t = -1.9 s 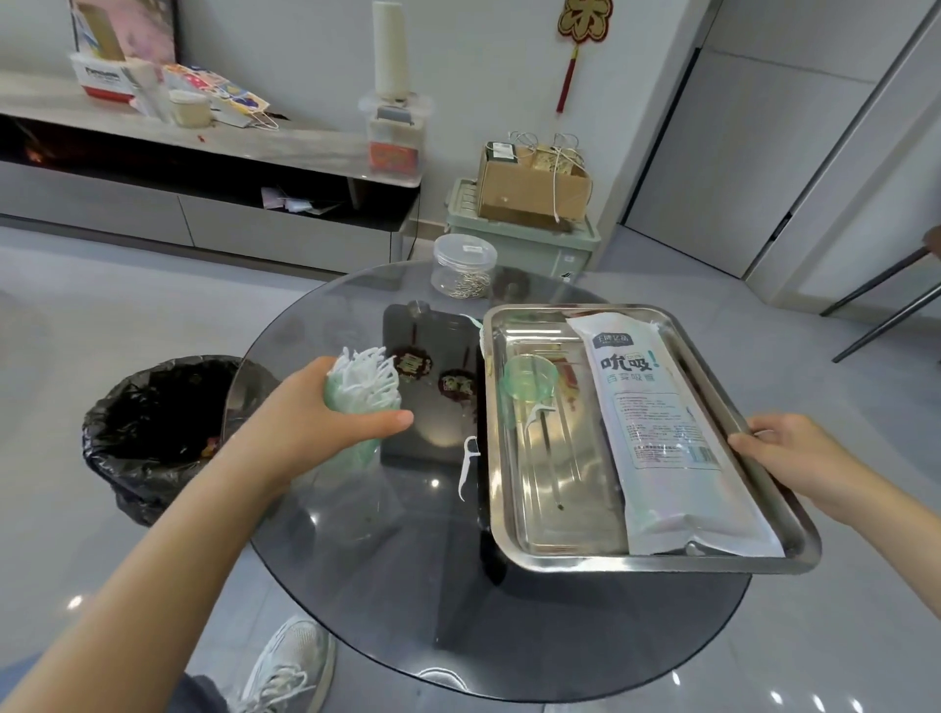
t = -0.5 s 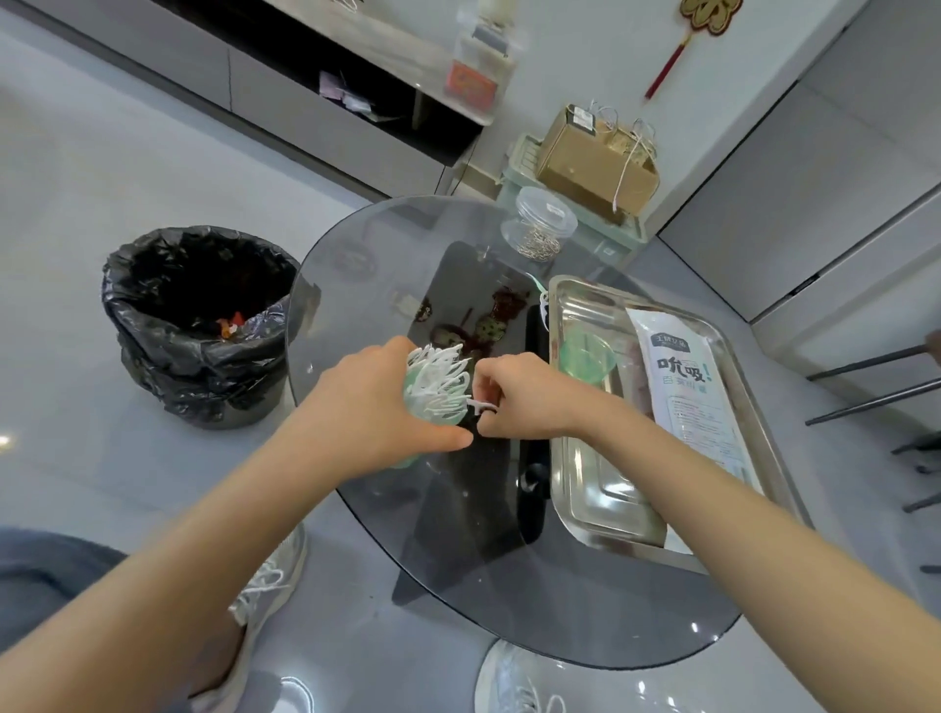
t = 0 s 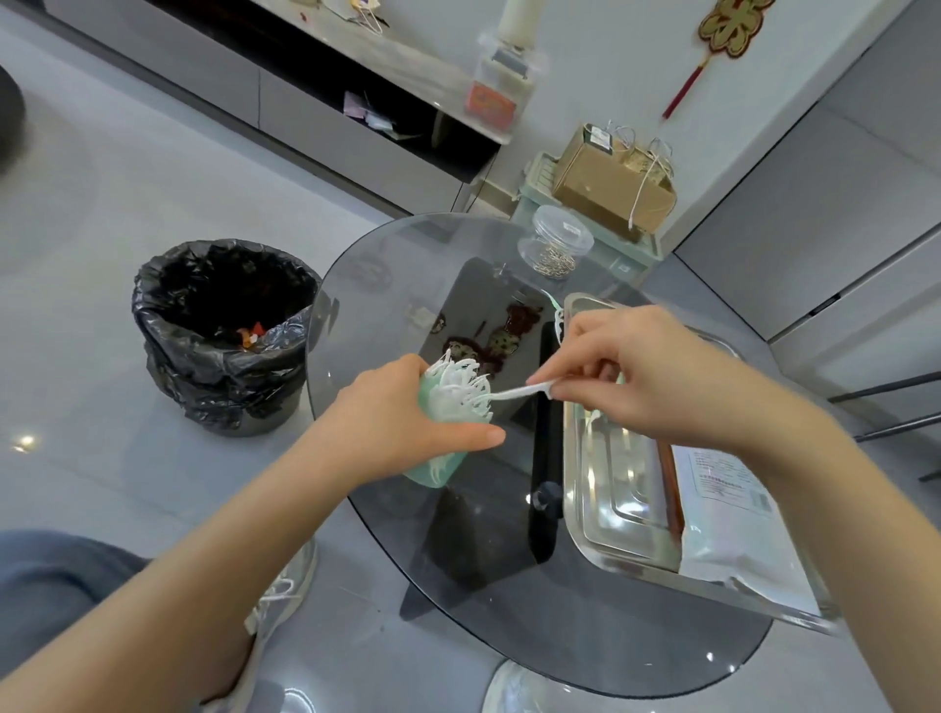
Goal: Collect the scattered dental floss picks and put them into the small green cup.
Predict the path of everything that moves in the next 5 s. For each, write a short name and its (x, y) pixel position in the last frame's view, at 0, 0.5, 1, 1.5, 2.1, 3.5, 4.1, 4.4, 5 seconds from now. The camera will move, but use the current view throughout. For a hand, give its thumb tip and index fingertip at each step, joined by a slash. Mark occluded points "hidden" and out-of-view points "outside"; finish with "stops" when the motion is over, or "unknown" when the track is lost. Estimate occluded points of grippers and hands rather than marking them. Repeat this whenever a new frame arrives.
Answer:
small green cup of floss picks: (448, 416) (461, 413) (456, 340) (501, 297) (498, 287) (490, 278) (501, 327) (546, 363) (602, 351)
stainless steel tray: (676, 463) (676, 463) (676, 463) (679, 431) (675, 454) stops
white packet of straws: (731, 492) (731, 492) (731, 492) (713, 421) (723, 475) stops
white floss pick: (559, 325) (559, 325) (559, 325) (559, 325) (562, 333) (524, 313) (571, 276) (605, 317) (696, 315)
green floss pick: (551, 300) (551, 300) (551, 300) (551, 300) (548, 294) (526, 303) (559, 307) (597, 344) hidden
left hand: (505, 432)/(440, 394) (518, 430)/(456, 395) (503, 357)/(453, 326) (540, 311)/(500, 279) (531, 308)/(503, 269) (526, 297)/(497, 261) (539, 354)/(508, 305) (610, 392)/(549, 350) (689, 375)/(607, 331)
right hand: (544, 386)/(517, 386) (517, 388)/(504, 376) (545, 337)/(557, 322) (587, 351)/(587, 319) (562, 313)/(562, 308) (518, 325)/(533, 331) (574, 297)/(581, 295) (593, 326)/(589, 320) (704, 325)/(700, 348)

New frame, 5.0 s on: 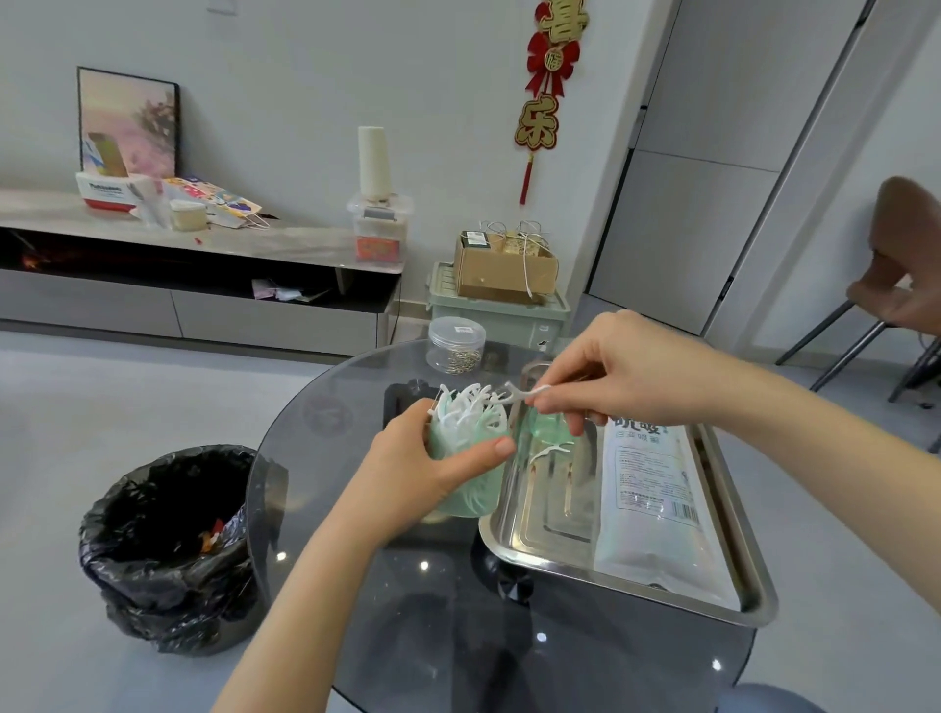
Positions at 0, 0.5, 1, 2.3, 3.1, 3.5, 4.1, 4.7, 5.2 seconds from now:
small green cup of floss picks: (469, 448) (499, 443) (474, 443) (476, 451) (488, 455) (488, 452) (505, 448) (511, 463) (505, 468)
translucent green lid: (550, 428) (550, 428) (550, 428) (550, 428) (550, 428) (550, 428) (550, 428) (550, 428) (562, 400)
white floss pick: (525, 393) (507, 410) hidden hidden hidden hidden hidden hidden hidden
white floss pick: (550, 453) (550, 453) (550, 453) (546, 454) (517, 412) (487, 421) hidden hidden hidden
left hand: (523, 447)/(478, 425) (551, 448)/(491, 435) (522, 438)/(463, 425) (514, 456)/(456, 438) (533, 457)/(473, 435) (531, 450)/(475, 438) (551, 451)/(494, 440) (558, 475)/(506, 450) (556, 462)/(501, 440)
right hand: (528, 401)/(534, 418) (508, 407)/(515, 406) (558, 377)/(542, 372) (562, 447)/(547, 450) (529, 399)/(511, 402) (492, 418)/(472, 414) (601, 418)/(563, 385) (613, 448)/(589, 399) (724, 484)/(717, 464)

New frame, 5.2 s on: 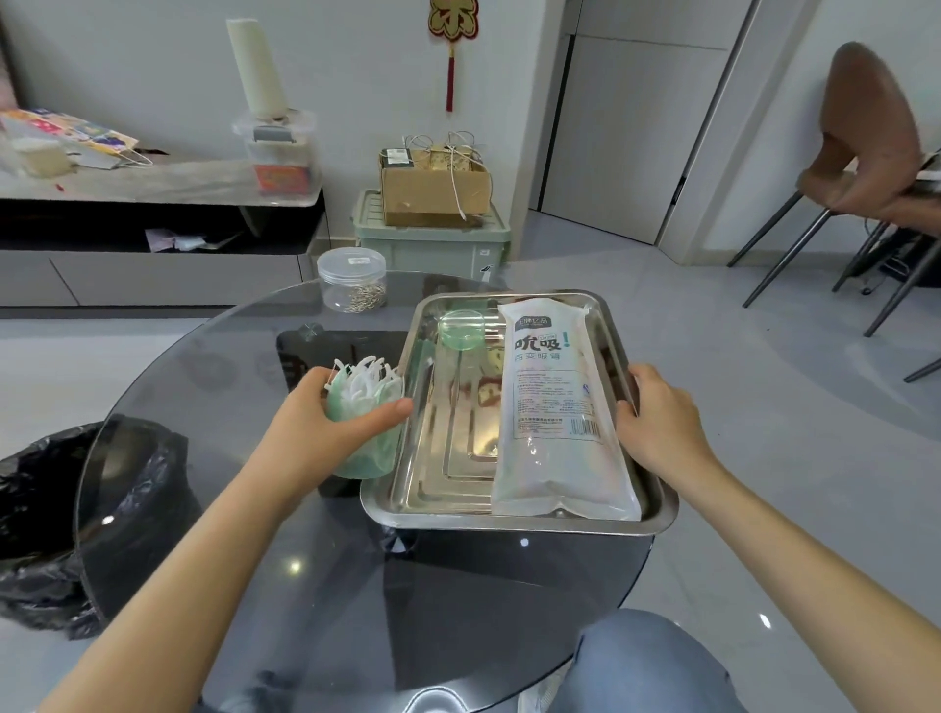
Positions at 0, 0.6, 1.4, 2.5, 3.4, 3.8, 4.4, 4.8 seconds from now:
small green cup of floss picks: (363, 418) (150, 389) (162, 473) (186, 447) (197, 414) (172, 435) (198, 428) (243, 419)
translucent green lid: (462, 329) (332, 335) (235, 386) (235, 386) (228, 385) (225, 385) (203, 407) (194, 376)
stainless steel tray: (515, 407) (384, 429) (284, 508) stops
white packet of straws: (554, 407) (438, 415) (352, 468) (381, 491) (407, 443) (360, 498) stops
left hand: (413, 405)/(368, 385) (190, 360)/(158, 334) (199, 438)/(174, 432) (240, 439)/(181, 420) (243, 426)/(179, 381) (224, 460)/(153, 415) (249, 458)/(182, 403) (290, 452)/(268, 370)
right hand: (627, 400)/(623, 379) (518, 392)/(507, 374) (465, 435)/(464, 447) (304, 414)/(346, 344) (384, 368)/(394, 314) (254, 422)/(259, 344) (252, 456)/(210, 359) (270, 423)/(220, 334)

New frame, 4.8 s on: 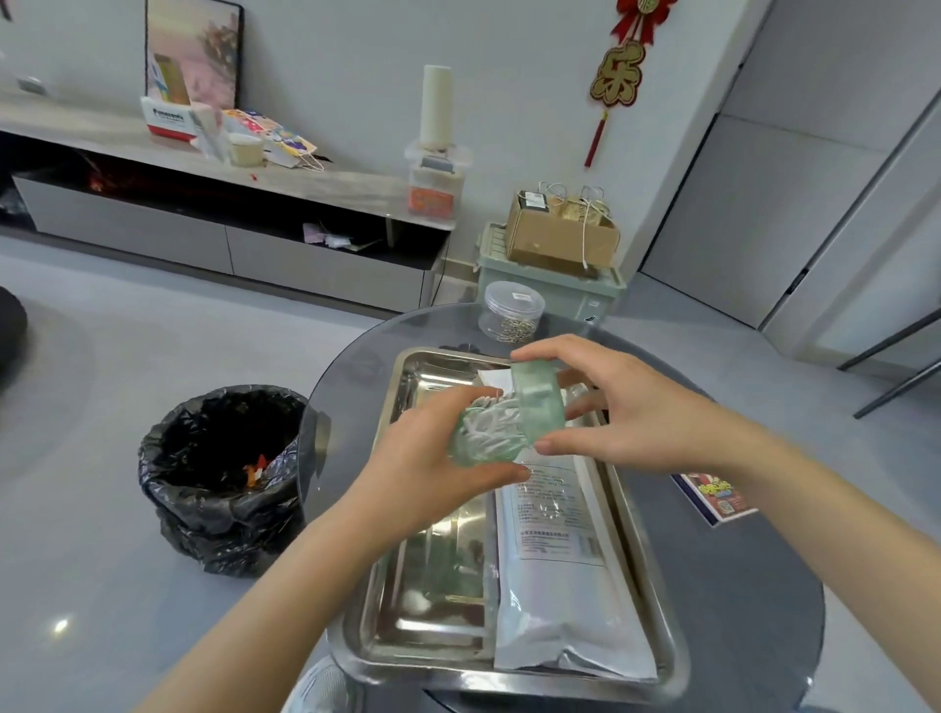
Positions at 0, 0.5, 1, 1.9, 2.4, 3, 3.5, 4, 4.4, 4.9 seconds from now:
small green cup of floss picks: (490, 431) (505, 430) (495, 431) (506, 446) (505, 443) (497, 450) (495, 475) (512, 454) (514, 417) (510, 427)
translucent green lid: (538, 398) (510, 420) (487, 422) (535, 389) (542, 397) (512, 414) (503, 445) (525, 408) (541, 378) (536, 396)
left hand: (535, 473)/(510, 392) (560, 480)/(509, 361) (553, 483)/(492, 373) (540, 462)/(525, 402) (539, 443)/(538, 404) (554, 457)/(534, 411) (542, 499)/(514, 398) (551, 444)/(504, 412) (531, 425)/(522, 351) (521, 407)/(528, 386)
right hand: (529, 443)/(501, 356) (530, 452)/(473, 363) (516, 457)/(459, 371) (564, 427)/(511, 339) (563, 439)/(529, 351) (539, 449)/(496, 370) (529, 480)/(478, 388) (547, 434)/(509, 356) (555, 398)/(526, 326) (561, 423)/(517, 334)

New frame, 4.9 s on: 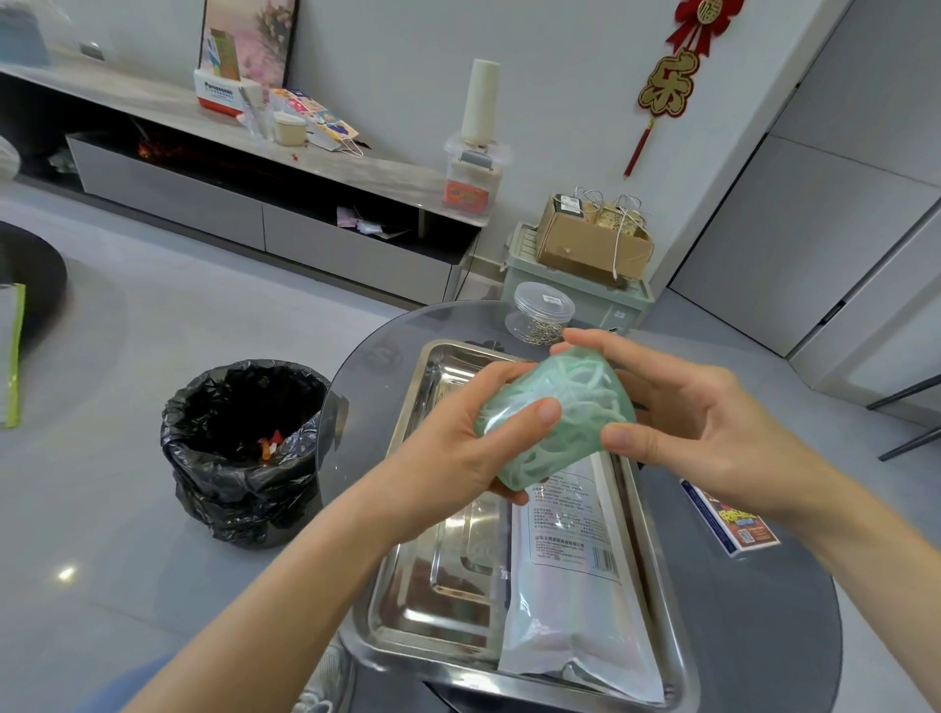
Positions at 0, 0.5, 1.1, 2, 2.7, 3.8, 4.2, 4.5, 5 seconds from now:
small green cup of floss picks: (541, 428) (532, 445) (489, 425) (500, 430) (478, 433) (470, 455) (459, 456) (537, 479) (555, 475)
translucent green lid: (585, 397) (575, 416) (509, 400) (514, 405) (491, 406) (482, 433) (465, 429) (547, 455) (564, 454)
stainless steel tray: (515, 522) (515, 522) (515, 522) (515, 522) (515, 522) (515, 522) (517, 511) (590, 530) (594, 541)
white packet of straws: (570, 532) (570, 532) (570, 532) (570, 532) (570, 532) (570, 532) (564, 517) (638, 534) (646, 549)
colorful playing card box: (731, 519) (731, 519) (731, 519) (723, 494) (693, 427) (483, 380) (494, 391) (556, 409) (568, 396)
left hand: (557, 408)/(562, 388) (548, 423)/(572, 403) (514, 371)/(542, 411) (523, 379)/(523, 418) (489, 370)/(500, 408) (468, 384)/(463, 419) (459, 392)/(440, 399) (565, 429)/(530, 418) (595, 405)/(556, 399)
right hand: (599, 429)/(559, 334) (578, 433)/(540, 351) (477, 437)/(492, 329) (689, 499)/(710, 471) (653, 441)/(648, 382) (592, 428)/(591, 395) (626, 483)/(623, 435) (702, 504)/(693, 455) (612, 379)/(624, 347)

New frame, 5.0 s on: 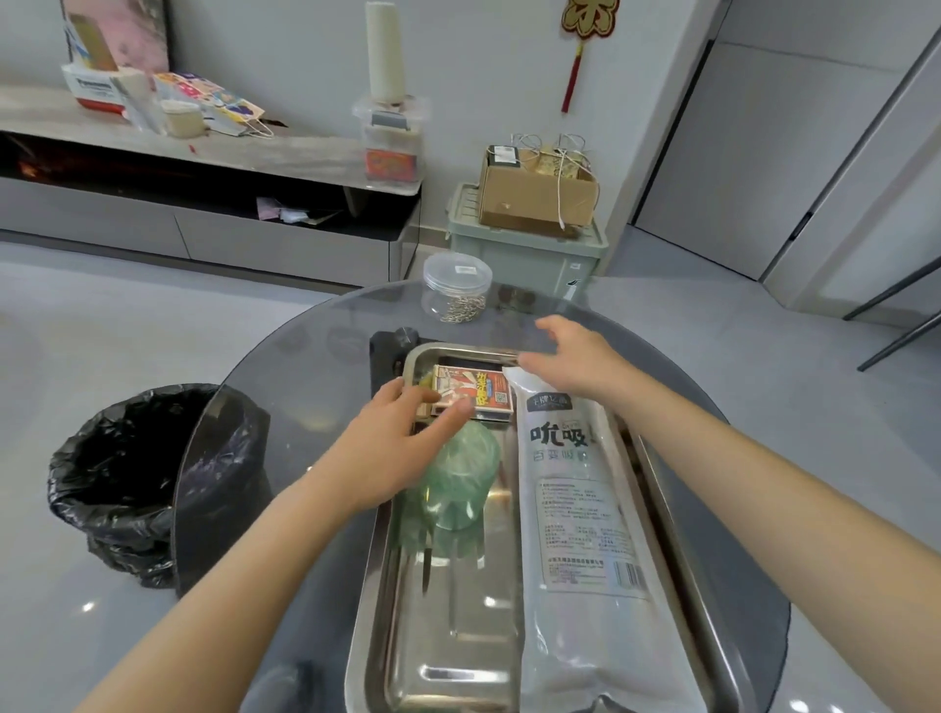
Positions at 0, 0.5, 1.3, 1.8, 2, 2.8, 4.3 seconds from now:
small green cup of floss picks: (459, 479) (459, 479) (447, 426) (383, 406) (423, 457) (463, 508) (580, 412)
translucent green lid: (462, 456) (462, 456) (448, 404) (380, 381) (423, 434) (467, 482) (585, 391)
stainless steel tray: (537, 537) (537, 537) (537, 537) (537, 537) (537, 537) (518, 507) (613, 422)
white packet of straws: (585, 529) (585, 529) (585, 529) (585, 529) (585, 529) (573, 504) (649, 419)
clear round jar with lid: (456, 287) (450, 283) (517, 326) (465, 428) (493, 439) (476, 423) (578, 355)
colorful playing card box: (472, 390) (472, 390) (472, 390) (472, 390) (472, 390) (473, 377) (569, 325)
left hand: (472, 401)/(454, 391) (491, 431)/(482, 388) (481, 454)/(465, 361) (419, 423)/(375, 336) (458, 496)/(430, 384) (505, 560)/(421, 422) (629, 434)/(557, 367)
right hand: (520, 355)/(536, 314) (420, 290)/(470, 247) (487, 342)/(532, 280) (431, 480)/(460, 381) (459, 489)/(483, 375) (660, 508)/(651, 459) (731, 417)/(727, 394)

